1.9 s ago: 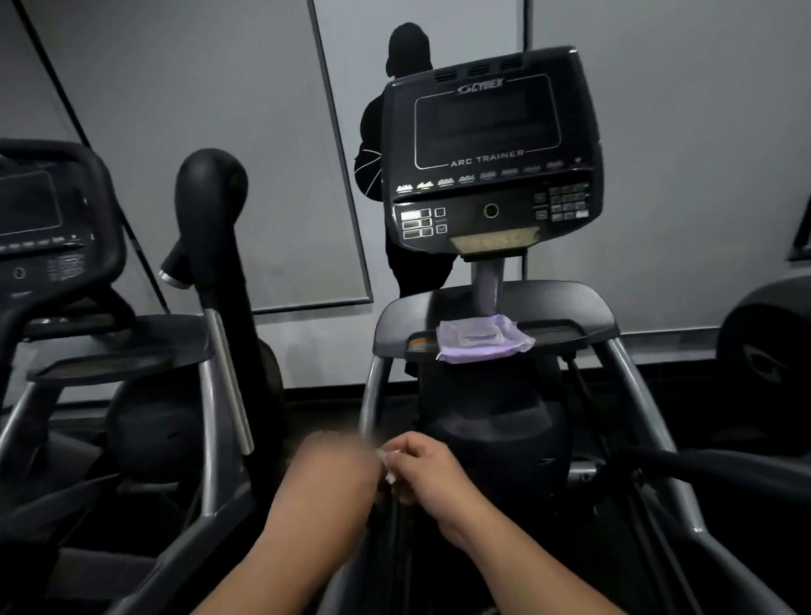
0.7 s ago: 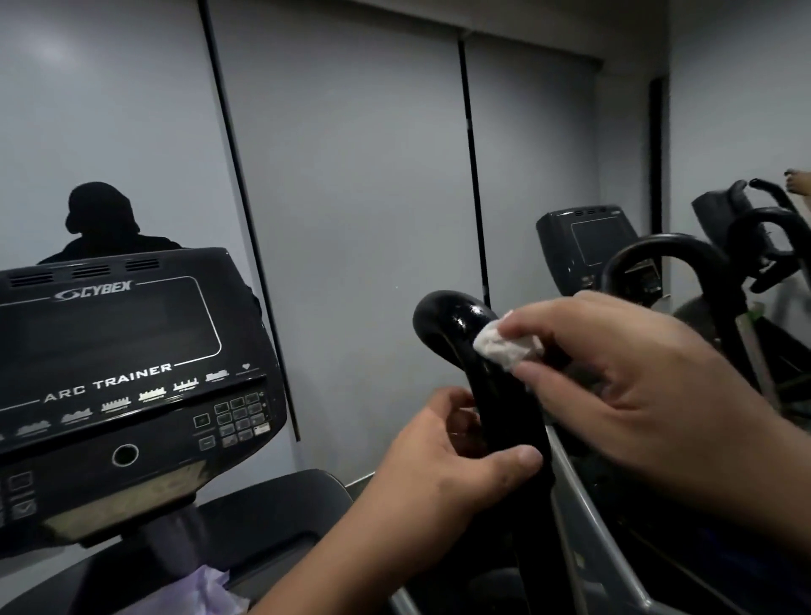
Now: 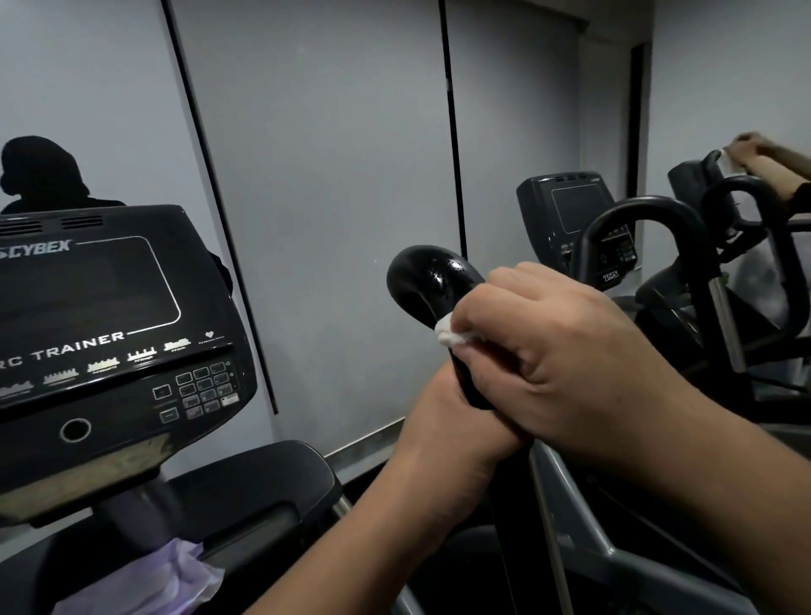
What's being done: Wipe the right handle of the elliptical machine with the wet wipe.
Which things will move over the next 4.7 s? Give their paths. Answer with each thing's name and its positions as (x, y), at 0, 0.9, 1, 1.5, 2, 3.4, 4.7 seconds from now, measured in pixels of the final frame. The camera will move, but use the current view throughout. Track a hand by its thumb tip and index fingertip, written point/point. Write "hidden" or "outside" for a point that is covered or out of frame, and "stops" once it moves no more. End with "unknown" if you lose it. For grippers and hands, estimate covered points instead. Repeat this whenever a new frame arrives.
white wet wipe: (450, 332) (464, 374) (474, 343) (476, 321) (448, 303) (457, 265) (423, 240)
left hand: (546, 414)/(548, 384) (544, 396)/(533, 389) (546, 398)/(546, 377) (553, 408)/(568, 395) (549, 404)/(548, 390) (545, 385)/(494, 340) (545, 378)/(527, 334)
right hand: (461, 336)/(471, 339) (473, 373)/(486, 371) (475, 353)/(488, 351) (489, 321)/(499, 325) (456, 293)/(465, 291) (466, 259)/(458, 257) (432, 245)/(416, 249)

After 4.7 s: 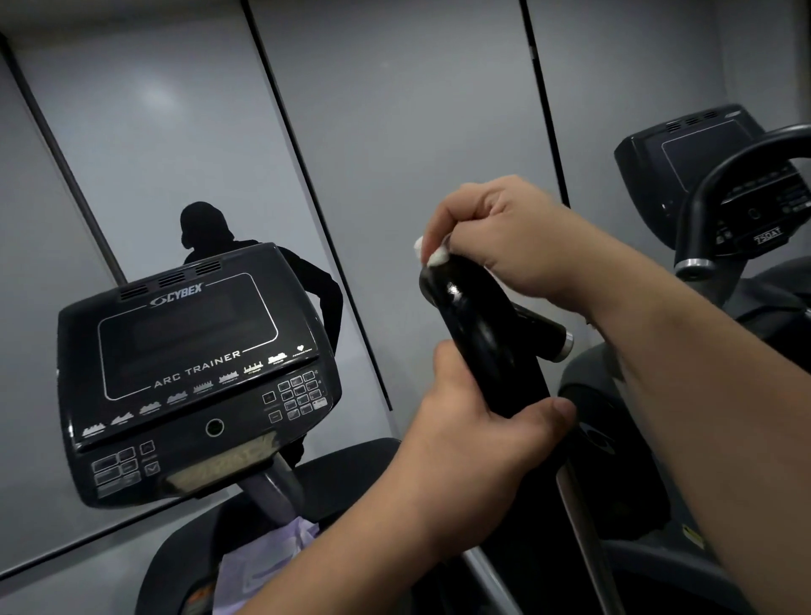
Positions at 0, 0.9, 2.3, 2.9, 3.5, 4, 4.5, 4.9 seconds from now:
white wet wipe: (433, 252) (409, 273) (461, 250) (486, 265) (498, 282) (507, 295) (498, 289) (500, 287)
left hand: (566, 392)/(532, 345) (564, 392)/(527, 350) (578, 404)/(523, 347) (574, 407)/(521, 338) (448, 308)/(449, 303) (445, 344)/(469, 269) (447, 326)/(469, 259) (456, 326)/(472, 261)
right hand: (447, 254)/(425, 262) (437, 260)/(410, 278) (453, 256)/(457, 256) (462, 270)/(463, 274) (466, 284)/(467, 287) (491, 285)/(491, 301) (493, 285)/(487, 296) (497, 280)/(482, 292)

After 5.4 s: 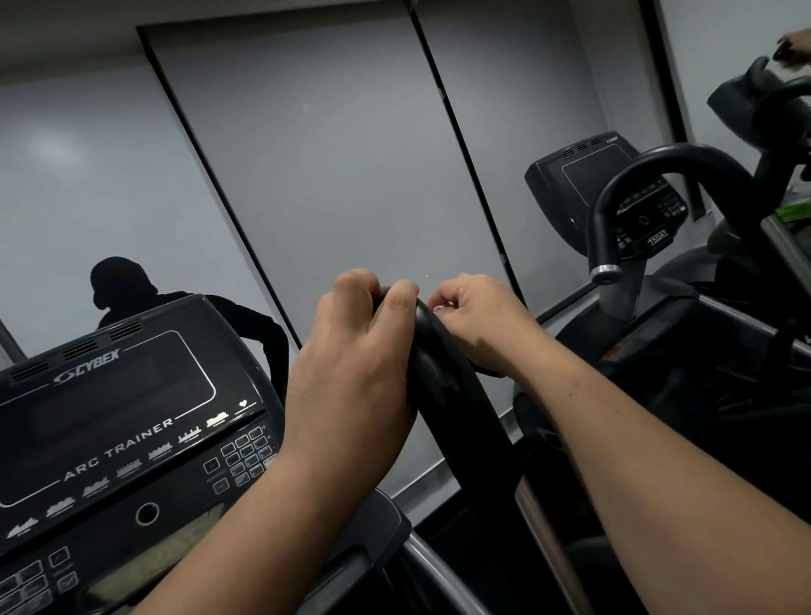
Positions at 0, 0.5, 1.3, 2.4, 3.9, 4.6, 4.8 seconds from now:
white wet wipe: (442, 308) (455, 313) (478, 337) (505, 357) (501, 381) (494, 387) (535, 363)
left hand: (398, 360)/(403, 297) (393, 360)/(398, 300) (399, 357)/(402, 291) (395, 358)/(402, 294) (394, 356)/(403, 295) (406, 347)/(409, 291) (387, 350)/(380, 266)
right hand: (442, 308)/(432, 321) (457, 313)/(449, 323) (477, 330)/(478, 340) (507, 348)/(505, 359) (492, 369)/(480, 358) (482, 376)/(466, 366) (535, 370)/(522, 357)

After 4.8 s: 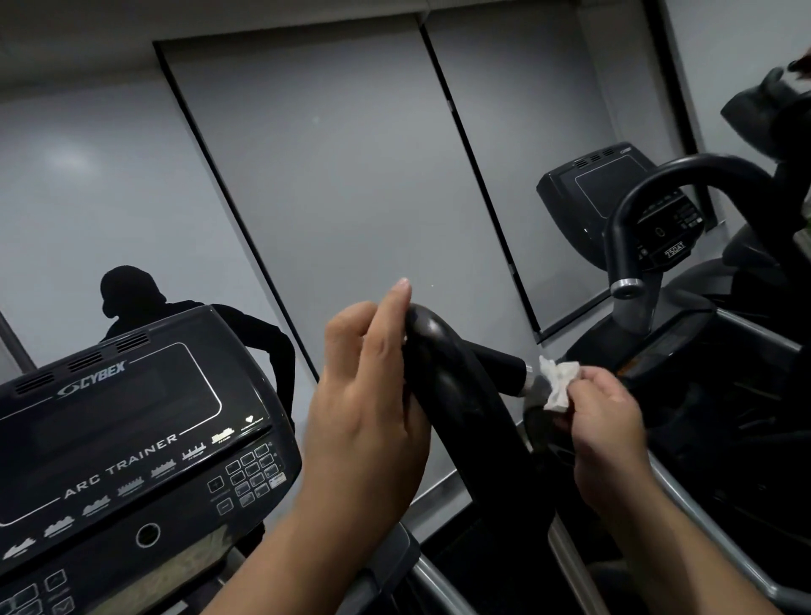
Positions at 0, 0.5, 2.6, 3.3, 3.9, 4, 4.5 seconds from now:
white wet wipe: (556, 382) (453, 317) hidden (413, 371) (381, 356) (386, 361) (356, 332)
left hand: (404, 370)/(399, 281) (411, 349)/(423, 348) (461, 372)/(464, 380) (425, 367)/(424, 363) (393, 355)/(376, 353) (390, 354)/(377, 355) (370, 355)/(369, 339)
right hand: (557, 390)/(543, 375) (451, 318)/(458, 320) (386, 307)/(388, 317) (390, 305)/(380, 312) (394, 302)/(381, 313) (395, 300)/(380, 312) (411, 293)/(385, 304)

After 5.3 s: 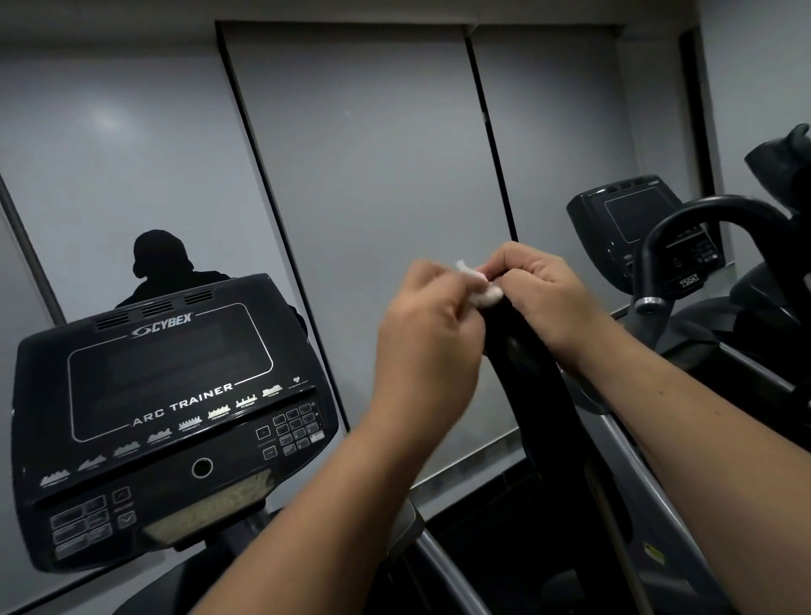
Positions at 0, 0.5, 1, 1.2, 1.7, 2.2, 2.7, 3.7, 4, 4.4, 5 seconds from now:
white wet wipe: (480, 287) (467, 280) (509, 331) (525, 347) (554, 384) (544, 362) (562, 398) (586, 531) (569, 467) (568, 468) (583, 473)
left hand: (468, 301)/(490, 292) (447, 300)/(471, 289) (516, 342)/(511, 367) (514, 352)/(507, 364) (563, 405)/(557, 430) (557, 390)/(559, 403) (529, 355)/(537, 353) (514, 381)/(545, 358) (513, 382)/(546, 360) (535, 385)/(542, 365) (520, 388)/(547, 366)
right hand: (501, 287)/(477, 291) (500, 289)/(477, 290) (501, 288)/(468, 288) (511, 284)/(473, 286) (578, 328)/(549, 317) (590, 410)/(558, 368) (581, 400)/(571, 410) (597, 524)/(594, 515) (596, 471)/(595, 472) (594, 473)/(589, 470) (603, 479)/(590, 463)

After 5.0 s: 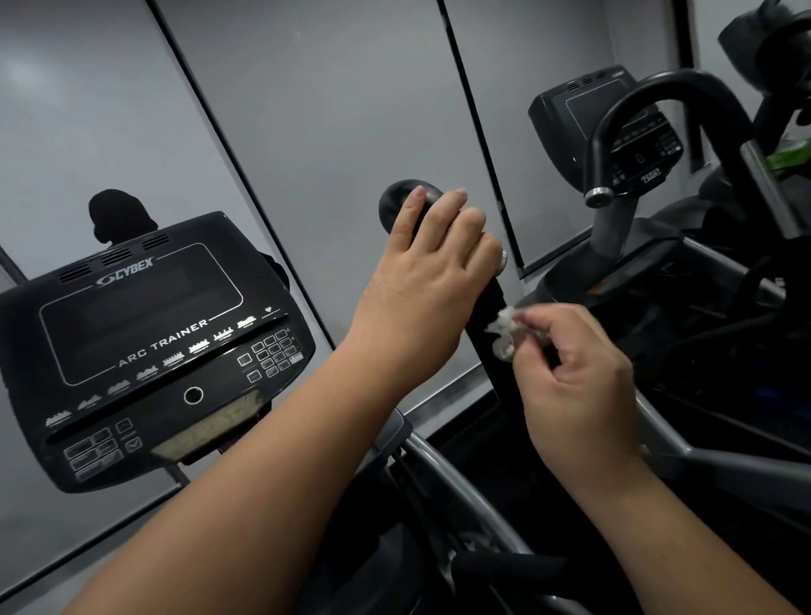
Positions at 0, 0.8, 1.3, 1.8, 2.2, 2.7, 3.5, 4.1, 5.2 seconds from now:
white wet wipe: (507, 332) (506, 339) (530, 346) (523, 334) hidden hidden hidden (494, 404) (533, 396)
left hand: (447, 266)/(476, 247) (461, 277)/(481, 261) (471, 275)/(485, 260) (471, 279)/(484, 261) (475, 280)/(484, 262) (456, 293)/(491, 250) (434, 362)/(442, 317) (510, 410)/(504, 409) (526, 410)/(532, 415)
right hand: (524, 334)/(512, 323) (521, 335)/(505, 321) (521, 344)/(517, 341) (523, 340)/(502, 330) (518, 360)/(488, 363) (521, 359)/(490, 381) (521, 363)/(493, 373) (539, 367)/(522, 382) (537, 375)/(533, 394)

